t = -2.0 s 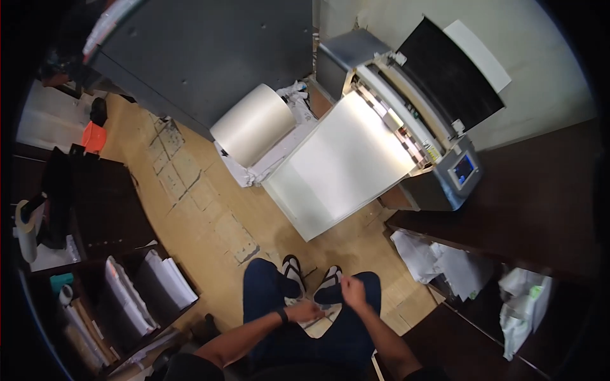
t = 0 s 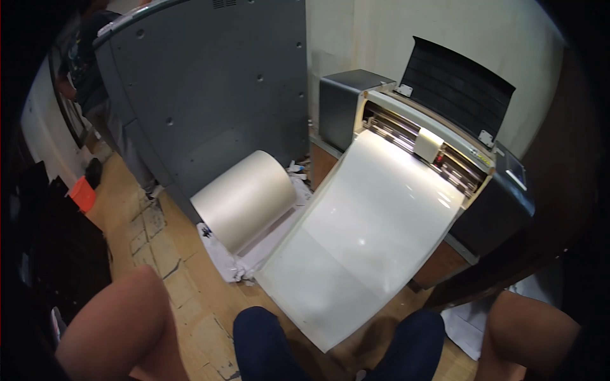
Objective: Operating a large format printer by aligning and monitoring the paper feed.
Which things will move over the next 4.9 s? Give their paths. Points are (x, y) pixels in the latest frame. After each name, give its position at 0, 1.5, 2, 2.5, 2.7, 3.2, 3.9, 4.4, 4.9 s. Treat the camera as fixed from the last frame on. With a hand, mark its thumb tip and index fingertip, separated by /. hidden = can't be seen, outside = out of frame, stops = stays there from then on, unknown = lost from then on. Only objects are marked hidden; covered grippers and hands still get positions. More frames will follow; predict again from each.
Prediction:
glossy white paper sheet: (381, 214) (381, 214) (381, 214) (381, 214) (381, 214) (388, 199) (389, 200) (385, 202) (370, 228)

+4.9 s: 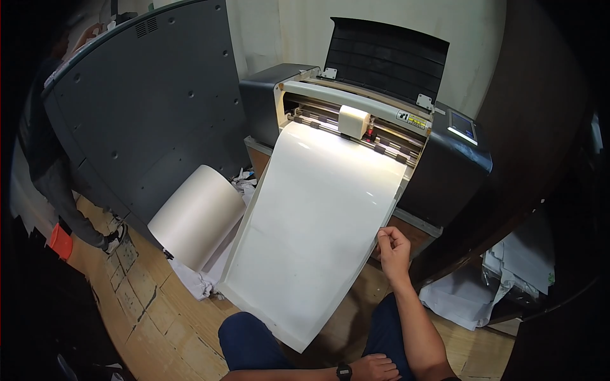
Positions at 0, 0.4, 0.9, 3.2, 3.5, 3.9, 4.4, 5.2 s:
glossy white paper sheet: (316, 224) (316, 214) (319, 213) (321, 206) (322, 205) (324, 203) (323, 202) (325, 198)

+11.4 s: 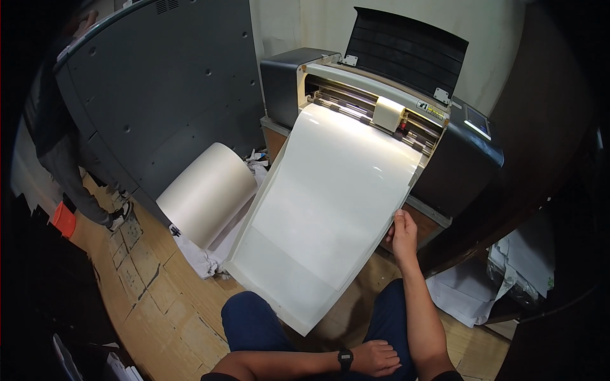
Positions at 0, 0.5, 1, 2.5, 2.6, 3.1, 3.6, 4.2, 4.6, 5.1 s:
glossy white paper sheet: (334, 193) hidden hidden (339, 181) (339, 181) (338, 183) (342, 177) (333, 189) (347, 182) (350, 171)

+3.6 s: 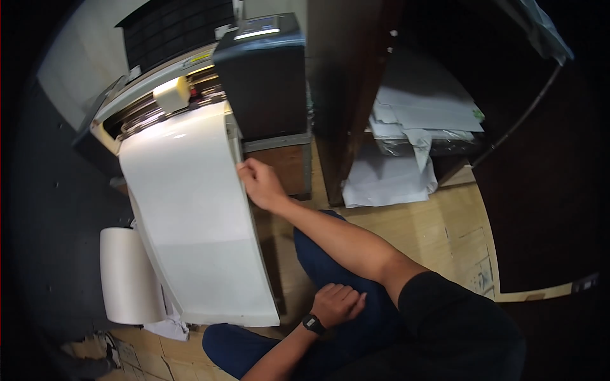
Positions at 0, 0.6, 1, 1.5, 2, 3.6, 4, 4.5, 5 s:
glossy white paper sheet: (186, 181) (192, 195) (207, 173) (200, 164) (191, 177) (197, 204) stops
left hand: (363, 295)/(350, 303) (359, 286)/(347, 295) (370, 283)/(358, 290) (372, 277)/(361, 281) (368, 285)/(355, 291) stops
right hand: (238, 164)/(242, 174) (246, 164)/(244, 174) (270, 144)/(264, 142) (269, 144)/(261, 146) (258, 159)/(250, 168) stops

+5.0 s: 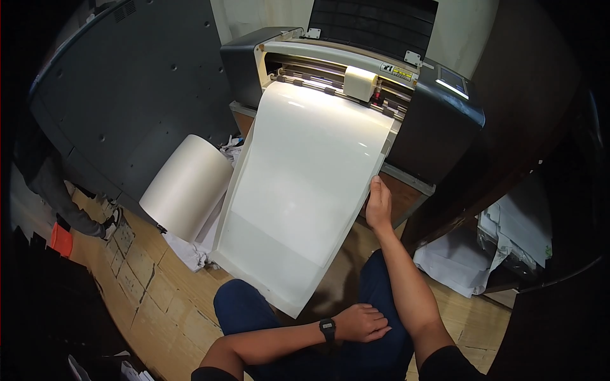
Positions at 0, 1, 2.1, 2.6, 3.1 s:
glossy white paper sheet: (305, 171) (309, 168) (311, 164) stops

